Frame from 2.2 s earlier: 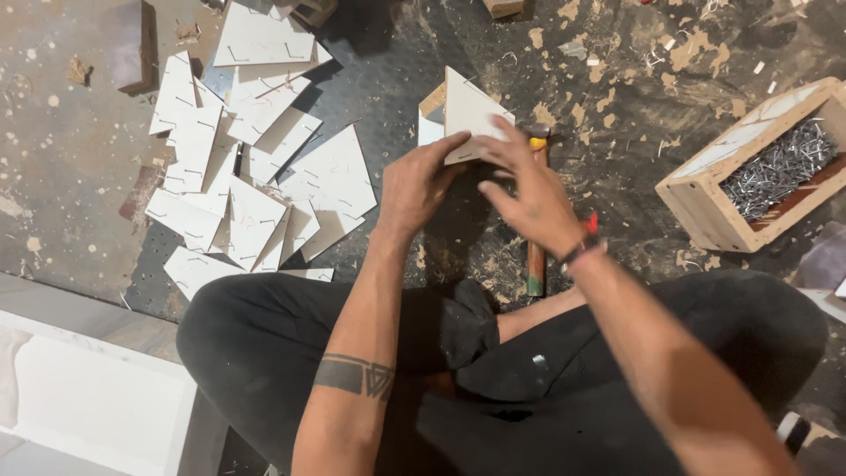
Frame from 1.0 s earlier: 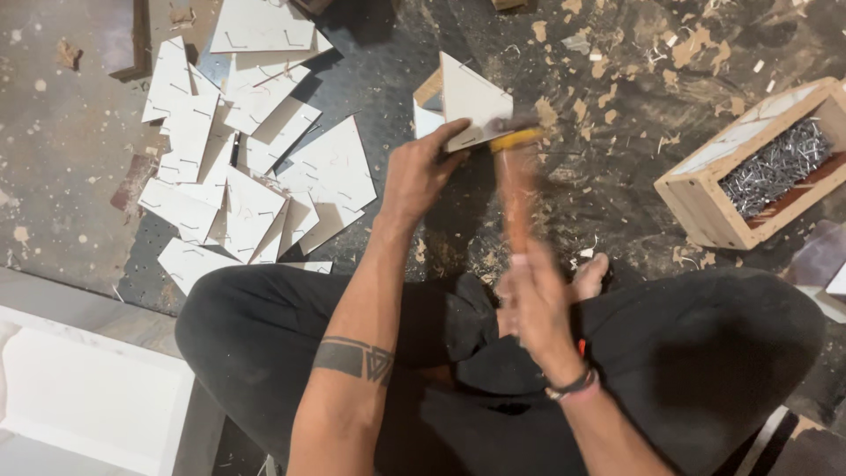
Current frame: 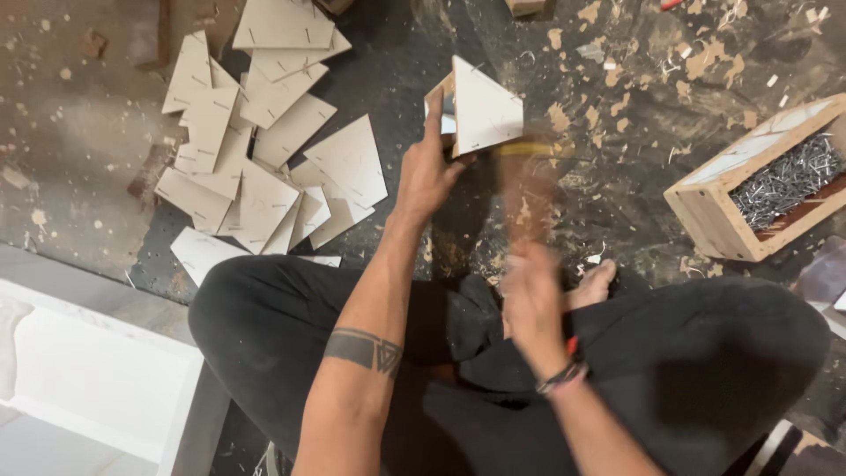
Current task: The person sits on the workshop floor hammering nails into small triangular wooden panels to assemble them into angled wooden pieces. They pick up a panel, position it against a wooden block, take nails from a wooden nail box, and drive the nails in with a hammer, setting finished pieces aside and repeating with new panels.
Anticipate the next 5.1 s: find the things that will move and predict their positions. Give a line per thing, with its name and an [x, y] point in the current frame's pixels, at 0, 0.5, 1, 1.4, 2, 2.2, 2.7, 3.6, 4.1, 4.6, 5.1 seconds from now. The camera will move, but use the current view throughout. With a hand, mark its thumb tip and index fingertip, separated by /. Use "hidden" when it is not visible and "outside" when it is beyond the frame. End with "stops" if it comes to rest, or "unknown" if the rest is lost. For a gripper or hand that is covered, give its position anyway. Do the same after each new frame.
hammer with wooden handle and yellow band: [527, 205] [511, 213] [576, 205] [539, 217] [511, 220] stops
angled wooden piece with white trapezoid panels: [477, 110] [467, 118] [474, 126] [469, 137] [467, 117] [473, 120] [471, 112] [458, 132] [461, 128] stops
left hand: [470, 159]/[426, 91] [468, 164]/[430, 97] [459, 176]/[440, 102] [422, 114]/[408, 94] [486, 167]/[514, 137] [485, 176]/[520, 137] [491, 156]/[500, 121] [412, 129]/[416, 118] [469, 153]/[466, 144] [478, 165]/[477, 147] [481, 171]/[479, 133]
right hand: [531, 247]/[517, 241] [511, 261]/[504, 270] [563, 247]/[544, 248] [512, 241]/[508, 244] [629, 118]/[636, 108] [659, 92]/[688, 60] [606, 116]/[617, 103] [475, 172]/[483, 154] [482, 172]/[491, 154] [488, 171]/[491, 156] [488, 173]/[498, 151]

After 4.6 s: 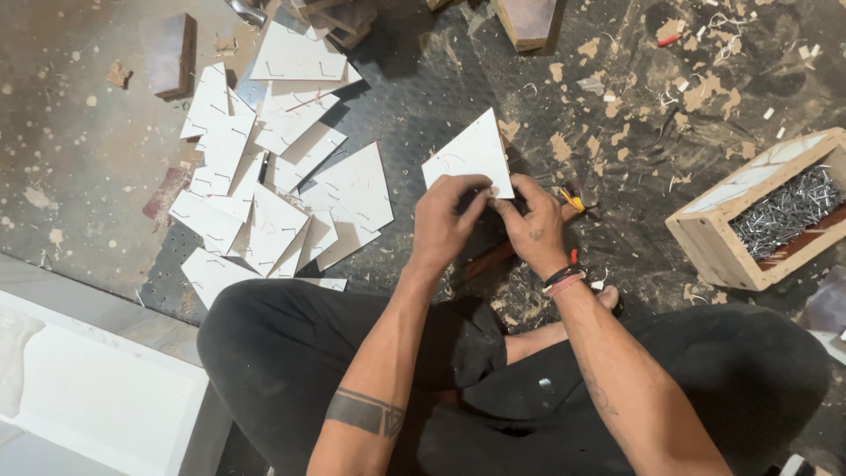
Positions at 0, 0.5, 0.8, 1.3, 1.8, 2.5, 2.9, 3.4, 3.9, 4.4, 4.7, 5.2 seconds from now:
angled wooden piece with white trapezoid panels: [473, 160] [472, 161] [472, 162] [480, 160] [492, 156] [498, 153] stops
left hand: [484, 194]/[483, 178] [487, 200]/[485, 165] [487, 199]/[482, 164] [492, 207]/[480, 129] [504, 203]/[524, 156] [501, 201]/[530, 164] [502, 202]/[527, 164] [503, 203]/[535, 173] [508, 196]/[535, 170] [507, 202]/[539, 167] [507, 201]/[535, 172] [507, 208]/[531, 163]
right hand: [493, 200]/[497, 185] [494, 202]/[503, 180] [505, 204]/[506, 184] [504, 196]/[509, 184] [515, 187]/[519, 178] [531, 194]/[526, 175] [530, 191]/[525, 172] [528, 189]/[525, 175] [516, 185]/[521, 180] [510, 189]/[515, 167] [512, 192]/[517, 170] [545, 197]/[547, 174]

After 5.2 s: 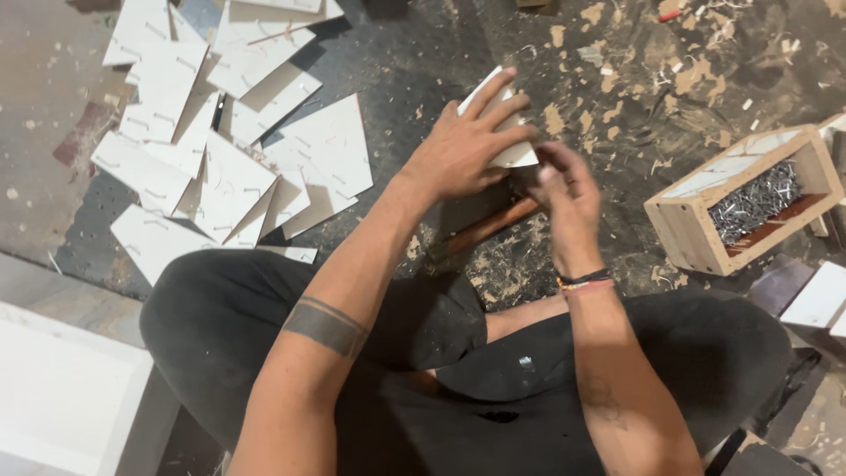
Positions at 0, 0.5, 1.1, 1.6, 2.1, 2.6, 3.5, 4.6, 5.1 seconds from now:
hammer with wooden handle and yellow band: [505, 219] [505, 219] [505, 219] [505, 219] [505, 219] [505, 219] hidden [525, 206] [644, 205]
angled wooden piece with white trapezoid panels: [500, 120] [488, 129] [497, 139] [509, 147] [510, 148] [512, 148] [512, 144] [520, 145] [519, 142]
left hand: [500, 180]/[532, 133] [475, 177]/[444, 84] [466, 162]/[446, 110] [475, 159]/[455, 115] [483, 188]/[453, 108] [497, 212]/[445, 124] [499, 204]/[485, 152] [504, 204]/[493, 138] [506, 206]/[493, 139]
right hand: [544, 172]/[546, 147] [497, 186]/[510, 159] [490, 193]/[495, 162] [505, 183]/[499, 176] [505, 181]/[503, 169] [504, 181]/[501, 171] [505, 175]/[502, 164] [520, 204]/[533, 212] [619, 251]/[619, 222]

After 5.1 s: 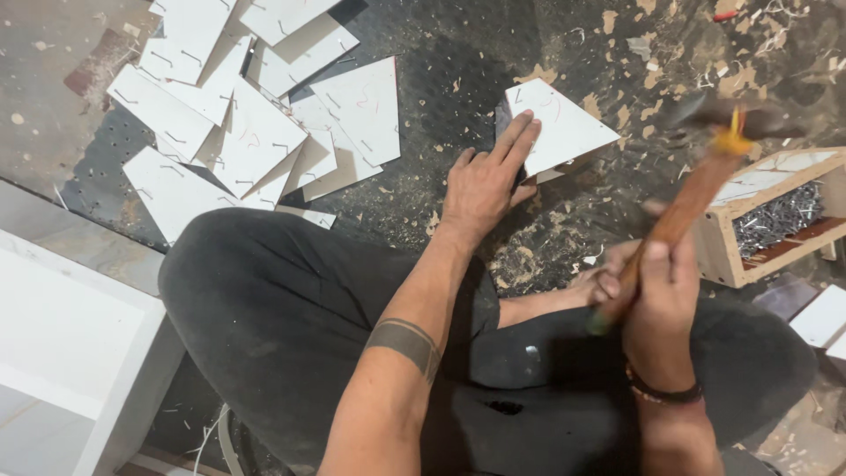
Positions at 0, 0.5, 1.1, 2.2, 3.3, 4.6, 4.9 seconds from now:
hammer with wooden handle and yellow band: [683, 209] [683, 175] [680, 156] [644, 191] [653, 235] [595, 229] [612, 226]
angled wooden piece with white trapezoid panels: [555, 130] [556, 130] [559, 132] [561, 141] [569, 157] [505, 123] [511, 125]
left hand: [533, 194]/[532, 122] [533, 194]/[533, 123] [534, 197]/[534, 126] [531, 204]/[538, 115] [512, 131]/[513, 98] [545, 140]/[541, 121] [544, 143]/[543, 121]
right hand: [653, 252]/[655, 223] [664, 225]/[690, 179] [677, 214]/[698, 153] [666, 226]/[681, 183] [641, 271]/[634, 251] [592, 258]/[592, 227] [617, 264]/[612, 234]

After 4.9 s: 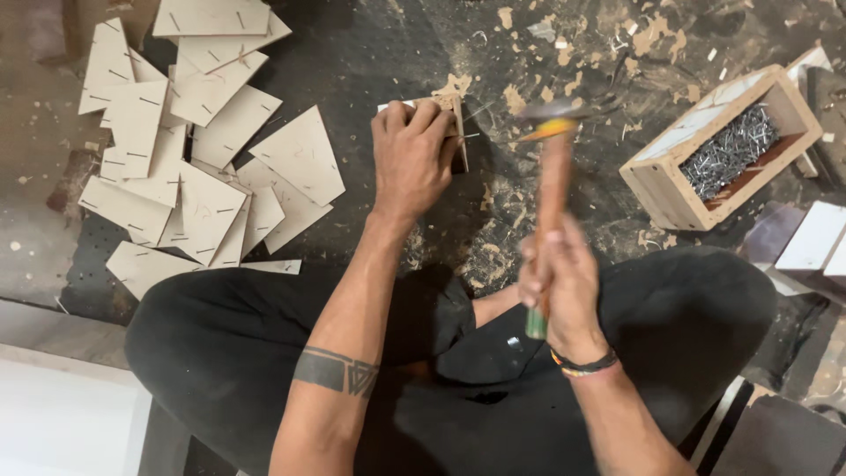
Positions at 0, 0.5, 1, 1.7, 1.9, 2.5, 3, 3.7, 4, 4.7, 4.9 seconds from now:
hammer with wooden handle and yellow band: [553, 198] [607, 206] [513, 216] [561, 207] [552, 206] [498, 178] [488, 151] [588, 161] [507, 148] [470, 164] [535, 124]
angled wooden piece with white trapezoid panels: [426, 132] [425, 132] [430, 130] [456, 102] [456, 102] [405, 100] stops
left hand: [459, 139]/[450, 120] [454, 141]/[451, 119] [453, 140]/[452, 119] [474, 192]/[453, 160] [454, 163]/[462, 126] [397, 97]/[377, 81] stops
right hand: [558, 234]/[552, 206] [579, 237]/[575, 227] [526, 237]/[515, 221] [555, 235]/[549, 215] [541, 240]/[548, 213] [493, 209]/[491, 195] [485, 171]/[487, 179] [517, 182]/[512, 174] [498, 186]/[497, 177] [476, 174]/[475, 181] [521, 174]/[511, 173]

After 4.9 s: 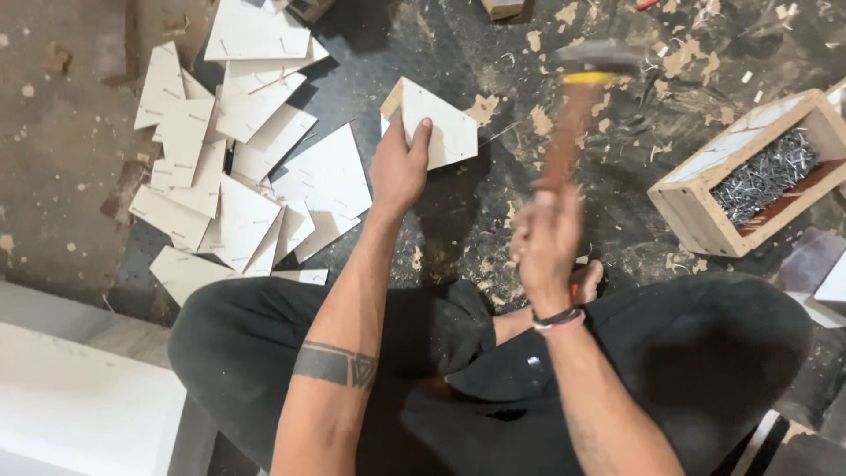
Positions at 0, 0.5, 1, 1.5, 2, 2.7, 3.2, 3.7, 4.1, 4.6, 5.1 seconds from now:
hammer with wooden handle and yellow band: [563, 148] [642, 175] [601, 191] [511, 215] [507, 202] [488, 214] [496, 204] [505, 194] [525, 208] [563, 227] [481, 233]
left hand: [426, 120]/[405, 104] [429, 122]/[403, 104] [431, 129]/[410, 111] [425, 121]/[404, 107] [421, 118]/[404, 104] [419, 118]/[395, 107] [418, 112]/[394, 96] [422, 117]/[406, 100] [425, 191]/[412, 153] [433, 181]/[428, 161] [433, 185]/[430, 164]
right hand: [548, 197]/[538, 196] [561, 214]/[547, 214] [515, 209]/[514, 205] [498, 240]/[497, 252] [504, 237]/[508, 248] [556, 242]/[520, 247] [492, 229]/[492, 242] [498, 231]/[500, 246] [514, 243]/[506, 246] [583, 256]/[529, 262] [477, 265]/[482, 267]

